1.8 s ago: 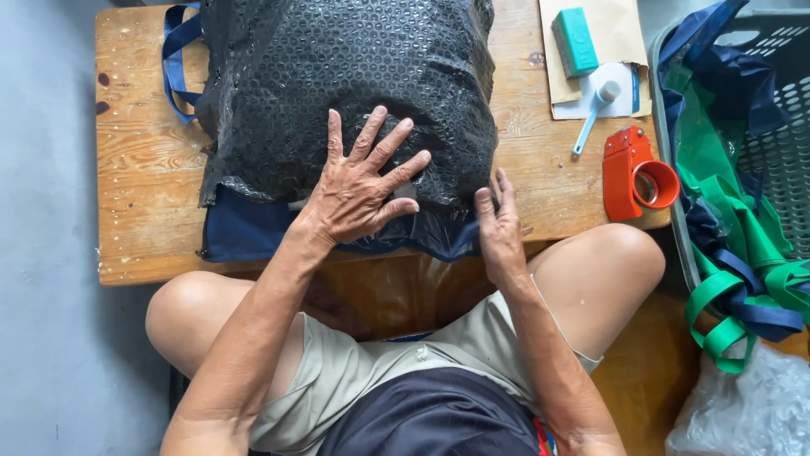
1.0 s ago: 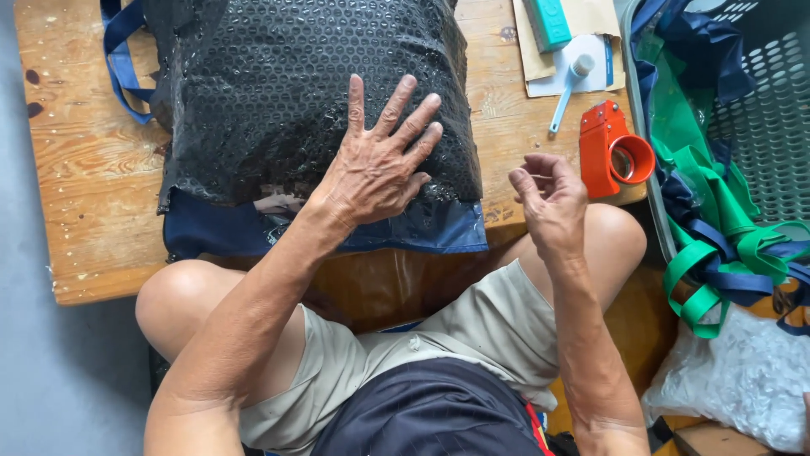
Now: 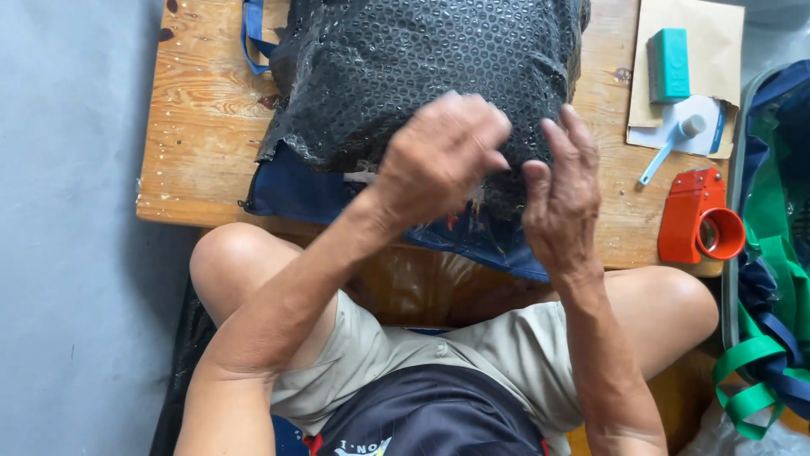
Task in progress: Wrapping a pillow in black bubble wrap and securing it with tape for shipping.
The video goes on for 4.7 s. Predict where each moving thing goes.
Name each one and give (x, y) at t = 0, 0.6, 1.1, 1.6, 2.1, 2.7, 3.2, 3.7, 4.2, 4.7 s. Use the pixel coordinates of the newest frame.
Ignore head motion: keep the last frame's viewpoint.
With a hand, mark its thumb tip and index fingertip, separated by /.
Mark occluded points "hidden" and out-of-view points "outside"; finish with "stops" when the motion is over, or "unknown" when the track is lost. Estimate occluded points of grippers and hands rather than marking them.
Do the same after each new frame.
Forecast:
black bubble wrap sheet: (424, 79) (432, 71) (420, 56) (418, 51) (412, 45) (422, 43) (433, 63) (435, 67) (454, 67) (435, 62)
left hand: (506, 165)/(504, 113) (351, 96)/(288, 34) (294, 108)/(296, 105) (261, 105)/(267, 120) (256, 114)/(241, 106) (260, 124)/(237, 113) (263, 135)/(240, 107) (250, 122)/(214, 94) (464, 43)/outside (470, 29)/outside
right hand: (526, 161)/(543, 119) (369, 145)/(386, 72) (357, 153)/(373, 70) (355, 161)/(369, 75) (354, 161)/(369, 75) (356, 164)/(370, 78) (367, 173)/(375, 80) (546, 162)/(589, 117) (503, 55)/(525, 4) (487, 22)/outside

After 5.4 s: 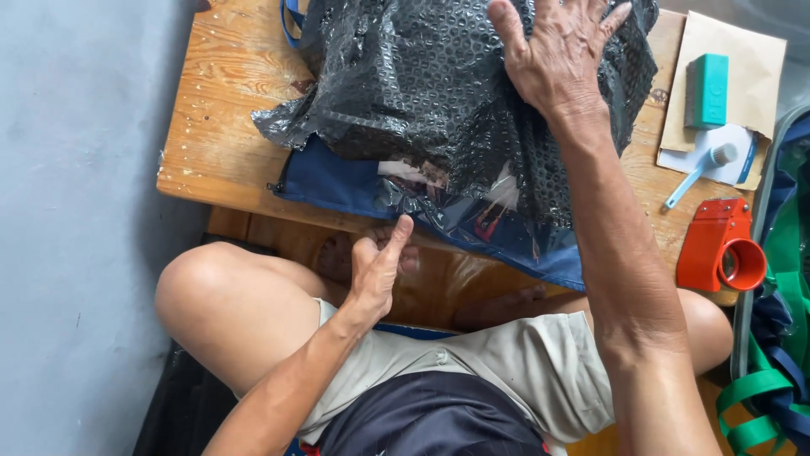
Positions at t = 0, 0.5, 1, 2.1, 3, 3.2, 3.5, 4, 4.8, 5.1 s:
orange tape dispenser: (716, 247) (716, 247) (716, 247) (716, 247) (749, 239) (647, 275) (561, 311) (530, 317) stops
left hand: (405, 225)/(406, 236) (393, 214)/(392, 224) (392, 212)/(390, 221) (395, 217)/(397, 217) (586, 222)/(592, 198) (618, 186)/(626, 196) (554, 205)/(584, 216) (554, 256)/(537, 228) (550, 252)/(543, 211) (549, 255)/(543, 213)

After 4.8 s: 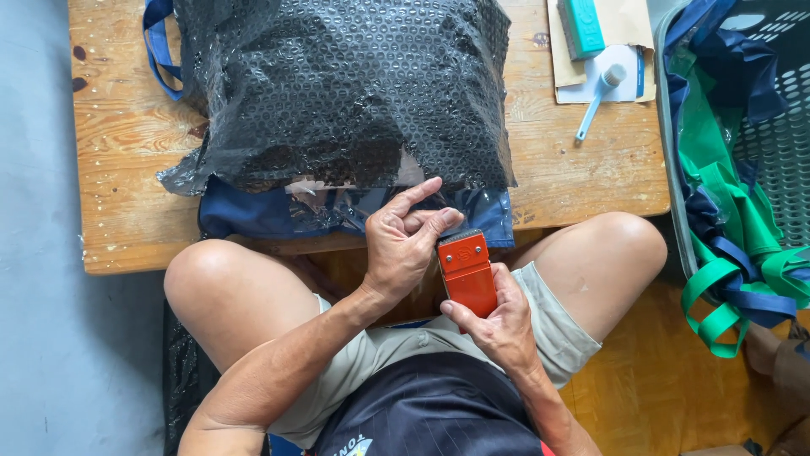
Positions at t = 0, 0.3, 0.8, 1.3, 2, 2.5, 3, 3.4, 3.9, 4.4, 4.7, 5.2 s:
black bubble wrap sheet: (348, 89) (348, 89) (348, 89) (348, 89) (348, 89) (348, 89) (348, 89) (348, 89) (362, 87) (358, 105) (365, 95) (381, 76)
orange tape dispenser: (468, 275) (469, 279) (467, 282) (463, 281) (464, 277) (479, 294) (481, 283) (544, 212) (491, 277) (482, 390) (572, 248) (650, 136)
left hand: (451, 214)/(436, 179) (451, 216)/(437, 181) (452, 216)/(439, 183) (449, 214)/(437, 183) (455, 218)/(442, 182) (481, 278)/(511, 261) (497, 291)/(506, 265) (452, 223)/(463, 159) (433, 187)/(420, 132) (413, 187)/(405, 142) (401, 178)/(384, 150) (225, 87)/(157, 70)
right hand: (440, 308)/(463, 281) (445, 311)/(466, 283) (445, 316)/(463, 292) (440, 317)/(459, 297) (445, 311)/(464, 293) (449, 316)/(465, 297) (455, 307)/(464, 290) (537, 222)/(554, 214) (501, 314)/(513, 288) (511, 434)/(526, 391) (561, 280)/(585, 258) (623, 152)/(656, 149)

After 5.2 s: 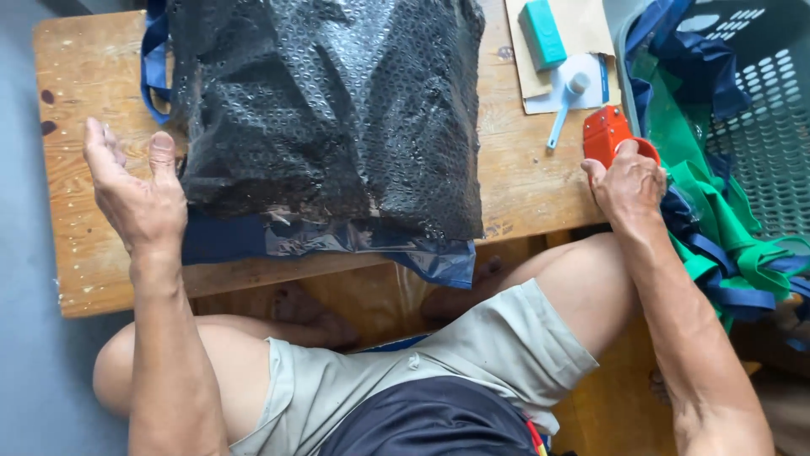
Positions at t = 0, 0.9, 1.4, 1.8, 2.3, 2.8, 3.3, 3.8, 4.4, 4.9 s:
black bubble wrap sheet: (332, 108) (299, 92) (305, 112) (307, 104) (293, 110) (290, 88) (298, 82) (294, 29) (317, 63) (318, 57)
orange tape dispenser: (615, 144) (607, 161) stops
left hand: (168, 132)/(95, 121) (179, 178)/(118, 180) (145, 181)/(94, 186) (172, 218)/(136, 202) (159, 229)/(110, 210) (162, 225)/(110, 206) (144, 147)/(42, 114) (326, 80)/outside (328, 77)/outside (331, 80)/outside
right hand: (590, 163)/(622, 157) (445, 110)/(474, 93) (465, 132)/(477, 113) (450, 123)/(485, 87) (411, 158)/(413, 124) (278, 35)/outside outside outside outside outside

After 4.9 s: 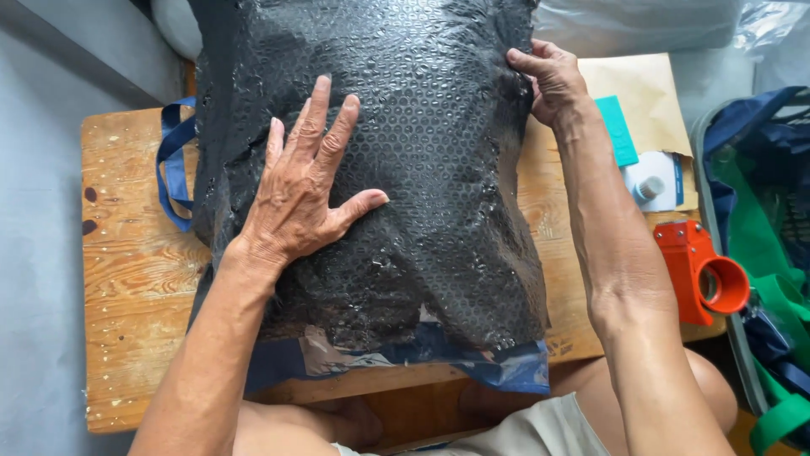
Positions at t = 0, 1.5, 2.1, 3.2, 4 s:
black bubble wrap sheet: (370, 162) (385, 224) (377, 208) (351, 189) (377, 158)
pillow in navy blue bag: (395, 357) (396, 335) (379, 333) stops
left hand: (385, 199)/(358, 109) (446, 261)/(437, 146) (436, 260)/(427, 145) (448, 264)/(432, 148) (454, 266)/(442, 147)
right hand: (514, 58)/(515, 41) (512, 365)/(522, 347) (507, 374)/(519, 353) (555, 65)/(536, 84) (553, 49)/(551, 57)

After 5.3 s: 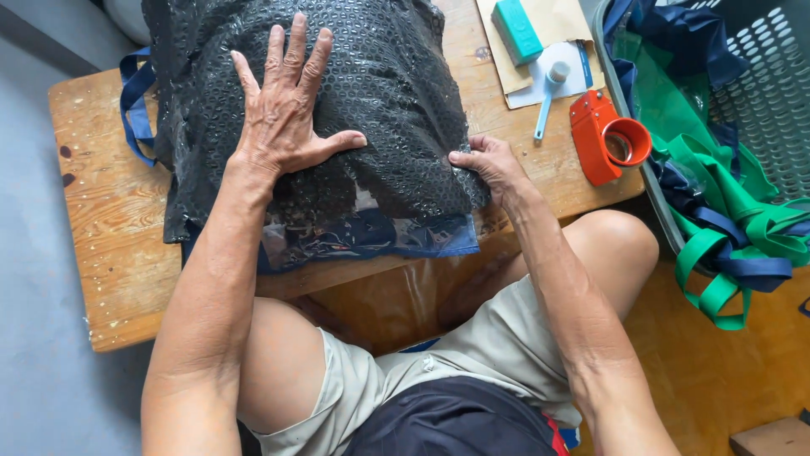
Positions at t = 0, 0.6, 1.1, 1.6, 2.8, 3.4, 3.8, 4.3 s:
black bubble wrap sheet: (316, 108) (273, 90) (254, 95) (259, 94) (242, 117) (292, 108) stops
small piece of clear tape: hidden hidden hidden hidden (127, 176) (402, 170) (402, 164) (408, 161)
left hand: (366, 146)/(331, 39) (259, 80)/(185, 18) (135, 195)/(94, 189) (183, 204)/(135, 186) outside/(60, 158) (254, 204)/(352, 124) (276, 185)/(367, 119) (313, 201)/(364, 116)
right hand: (455, 160)/(456, 147) (378, 173)/(378, 131) (371, 174)/(367, 139) (370, 176)/(365, 134) (360, 200)/(364, 160) (426, 181)/(410, 166) (433, 173)/(427, 167) (425, 175)/(421, 175)

